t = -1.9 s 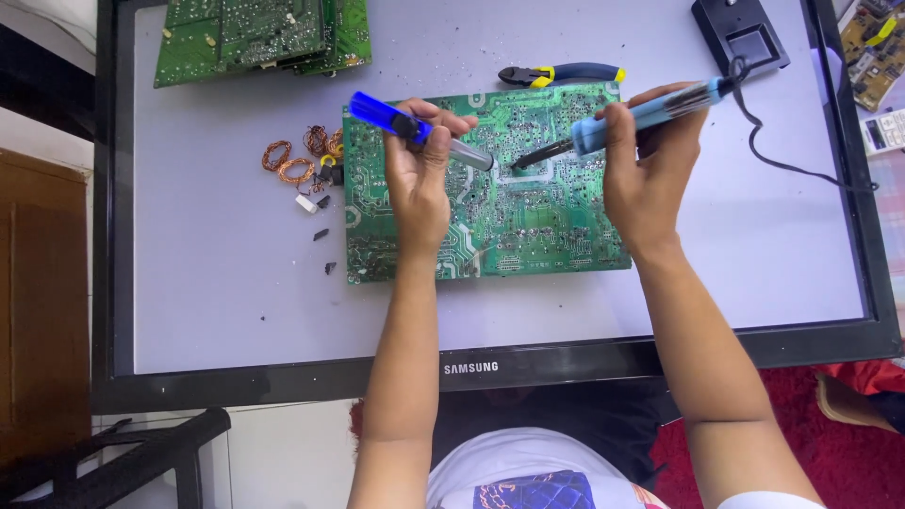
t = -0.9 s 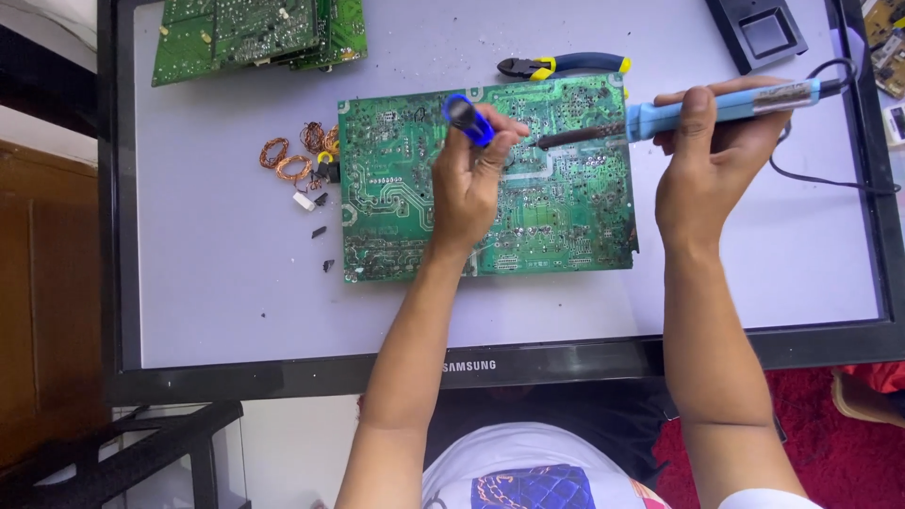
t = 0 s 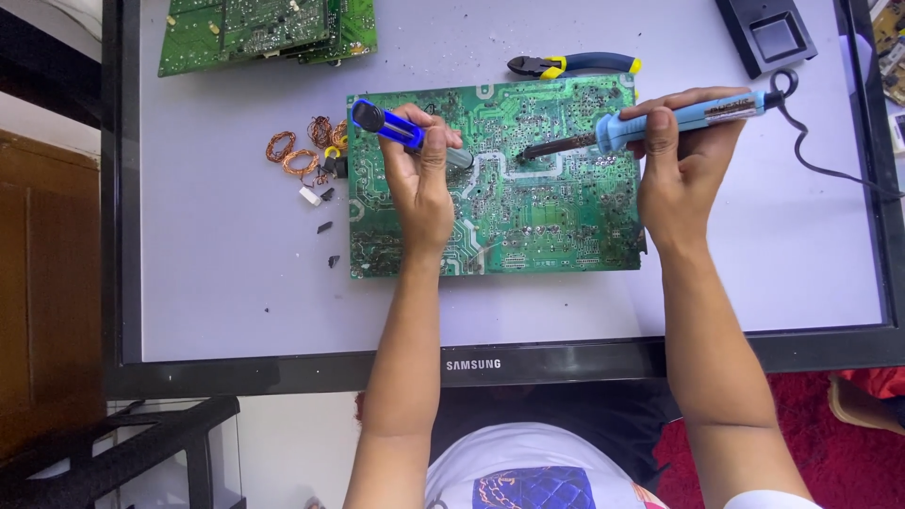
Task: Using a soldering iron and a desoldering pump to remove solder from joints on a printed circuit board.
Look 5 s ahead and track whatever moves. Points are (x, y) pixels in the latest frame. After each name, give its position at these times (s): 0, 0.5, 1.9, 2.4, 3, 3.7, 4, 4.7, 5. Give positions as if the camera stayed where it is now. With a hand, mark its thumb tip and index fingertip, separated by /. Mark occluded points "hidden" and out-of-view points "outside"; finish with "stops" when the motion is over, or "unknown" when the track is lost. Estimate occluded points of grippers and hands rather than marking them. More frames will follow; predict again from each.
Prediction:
light blue soldering iron: (643, 129) (652, 133) (641, 133) (640, 148) (638, 137) (669, 116) (642, 134) (645, 142) (636, 151)
blue and silver desoldering pump: (420, 139) (420, 140) (417, 140) (417, 140) (417, 138) (417, 138) (416, 140) (422, 131) (435, 119)
left hand: (436, 130)/(431, 121) (436, 130)/(433, 122) (435, 132)/(432, 122) (436, 132)/(433, 122) (435, 131)/(434, 122) (433, 131)/(433, 122) (433, 132)/(432, 122) (441, 124)/(437, 110) (450, 113)/(451, 94)
right hand: (661, 107)/(678, 105) (673, 107)/(690, 104) (659, 111)/(673, 108) (642, 134)/(667, 128) (653, 118)/(684, 102) (694, 89)/(706, 93) (659, 108)/(679, 106) (658, 121)/(686, 119) (646, 134)/(671, 137)

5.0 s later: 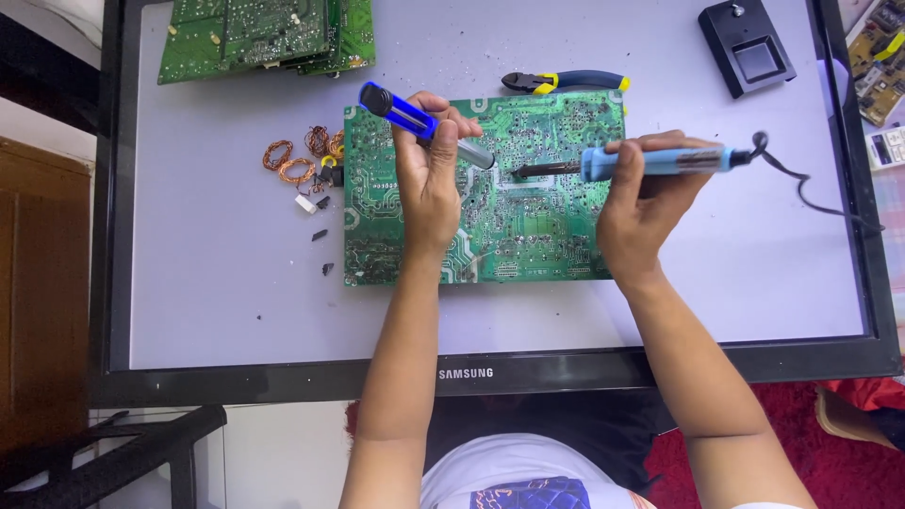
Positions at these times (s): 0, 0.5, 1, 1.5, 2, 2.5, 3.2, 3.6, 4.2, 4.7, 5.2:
light blue soldering iron: (625, 164) (629, 159) (623, 157) (608, 176) (645, 144) (674, 139) (652, 120) (632, 112) (644, 131) (641, 151) (645, 150)
blue and silver desoldering pump: (431, 130) (433, 133) (435, 147) (418, 136) (460, 129) (479, 127) (396, 154) (388, 159) stops
left hand: (446, 124)/(447, 106) (441, 133)/(455, 121) (434, 150)/(464, 165) (435, 136)/(433, 114) (479, 125)/(474, 111) (503, 134)/(507, 126) (410, 145)/(407, 138) (401, 150)/(399, 143) stops
right hand: (634, 147)/(658, 151) (639, 141)/(666, 143) (636, 141)/(657, 142) (611, 164)/(636, 162) (673, 116)/(680, 128) (702, 113)/(717, 118) (683, 89)/(684, 99) (660, 74)/(666, 86) (672, 100)/(677, 110) (673, 129)/(678, 137) (679, 129)/(688, 134)

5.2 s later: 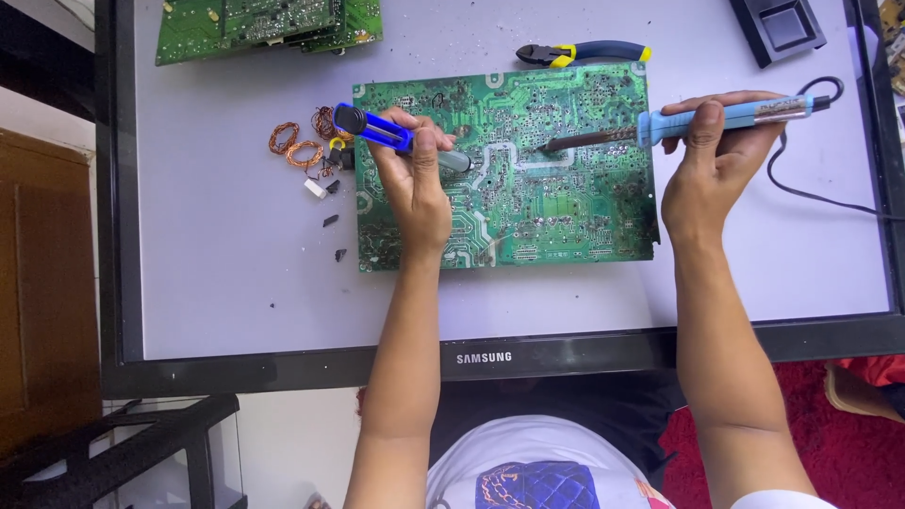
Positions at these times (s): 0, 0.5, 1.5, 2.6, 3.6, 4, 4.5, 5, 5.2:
light blue soldering iron: (676, 124) (679, 124) (672, 132) (655, 156) (672, 132) (695, 122) (676, 121) stops
blue and silver desoldering pump: (409, 141) (411, 142) (410, 142) (410, 141) (411, 141) (411, 141) (421, 121) (456, 100) (482, 99)
left hand: (424, 133)/(418, 126) (426, 134)/(421, 127) (425, 133)/(420, 125) (425, 134)/(420, 127) (426, 133)/(420, 125) (426, 134)/(421, 125) (436, 115)/(432, 96) (474, 94)/(469, 71) (501, 92)/(498, 69)
right hand: (715, 100)/(722, 106) (718, 100)/(723, 108) (701, 112)/(714, 112) (667, 146)/(691, 141) (699, 114)/(713, 112) (733, 93)/(734, 102) (703, 96)/(713, 101) (679, 101)/(699, 91) (687, 101)/(708, 97)

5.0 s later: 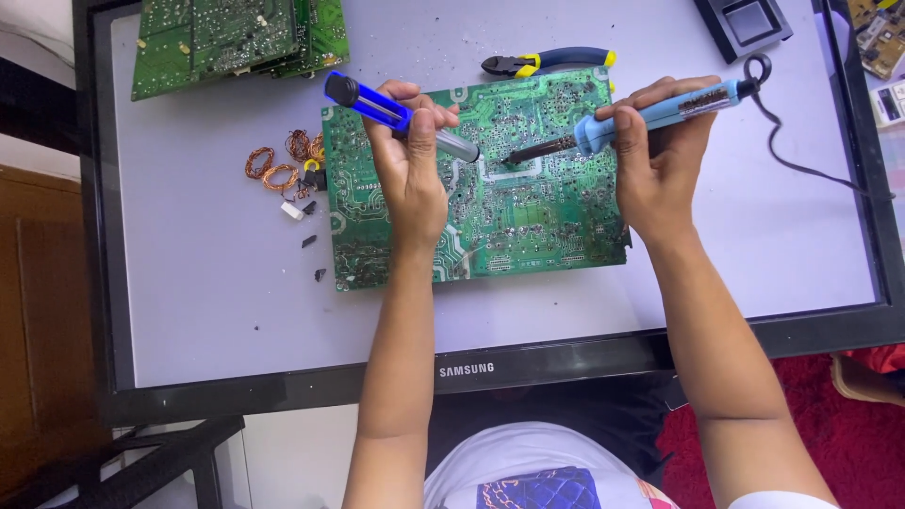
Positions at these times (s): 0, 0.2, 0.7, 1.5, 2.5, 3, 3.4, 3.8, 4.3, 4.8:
light blue soldering iron: (622, 124) (625, 126) (656, 128) (658, 117) (636, 113) (652, 116) (648, 108) (639, 116) (641, 115) (654, 109)
blue and silver desoldering pump: (407, 122) (434, 118) (455, 116) (399, 163) (365, 150) (345, 168) (315, 177) stops
left hand: (424, 114)/(418, 92) (451, 111)/(448, 88) (477, 113)/(474, 92) (374, 160)/(418, 183) (354, 135)/(354, 119) (319, 148)/(329, 142) (290, 163)/(302, 156) (300, 158)/(310, 152) stops
right hand: (626, 109)/(646, 98) (637, 108)/(658, 103) (677, 101)/(695, 98) (713, 88)/(705, 92) (654, 94)/(679, 96) (676, 86)/(697, 86) (680, 86)/(699, 90) (668, 94)/(685, 99) (671, 92)/(690, 96) (685, 87)/(703, 91)

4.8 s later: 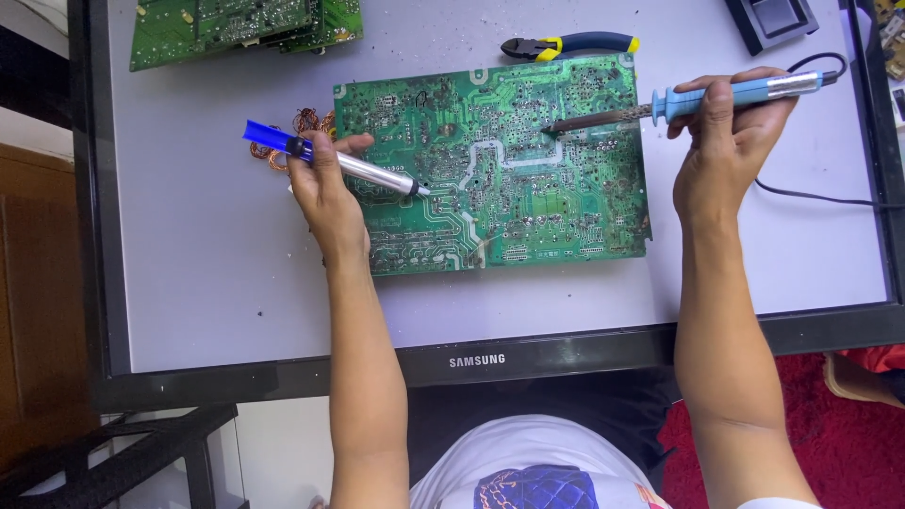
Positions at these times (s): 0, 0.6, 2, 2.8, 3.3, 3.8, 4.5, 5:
light blue soldering iron: (687, 102) (676, 102) (665, 90) (673, 135) (661, 79) (695, 84) (715, 81) (652, 97)
blue and silver desoldering pump: (337, 161) (336, 162) (335, 160) (324, 164) (313, 171) (292, 184) (295, 177) (317, 164)
large green circuit board: (491, 165) (491, 166) (491, 179) (493, 174) (489, 155) (486, 127) (497, 133) (492, 162)
left hand: (315, 140)/(327, 136) (314, 140)/(326, 136) (315, 139)/(324, 135) (298, 144)/(309, 136) (285, 151)/(295, 144) (258, 173)/(271, 159) (262, 159)/(277, 147) (293, 138)/(308, 132)
right hand: (723, 79)/(740, 84) (708, 80)/(722, 90) (684, 67)/(708, 55) (709, 115)/(713, 124) (695, 54)/(697, 66) (748, 49)/(742, 55) (776, 38)/(775, 41) (691, 65)/(697, 75)

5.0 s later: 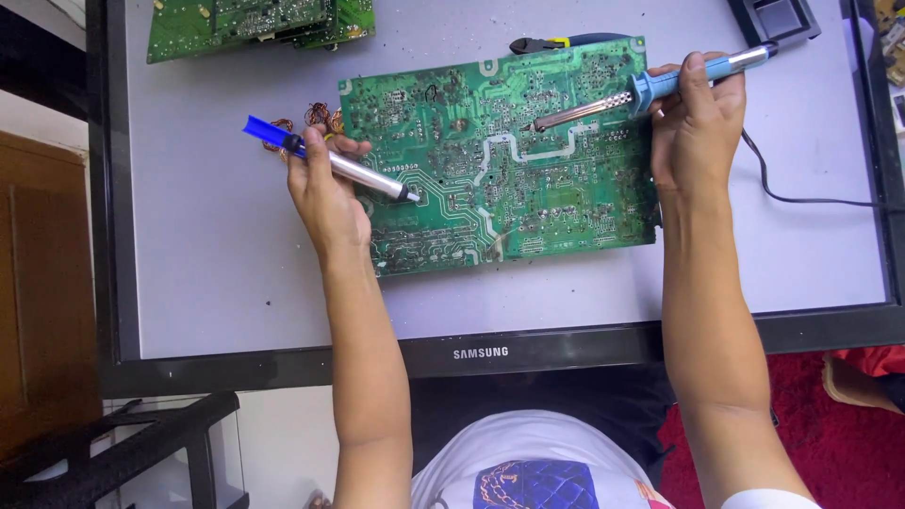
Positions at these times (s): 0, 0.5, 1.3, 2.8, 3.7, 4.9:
light blue soldering iron: (656, 88) (681, 93) (660, 132) (654, 131) (675, 117) (672, 113)
right hand: (694, 56)/(699, 65) (721, 63)/(732, 66) (675, 123)/(703, 114) (671, 121)/(699, 111) (708, 97)/(723, 101) (696, 92)/(714, 92)

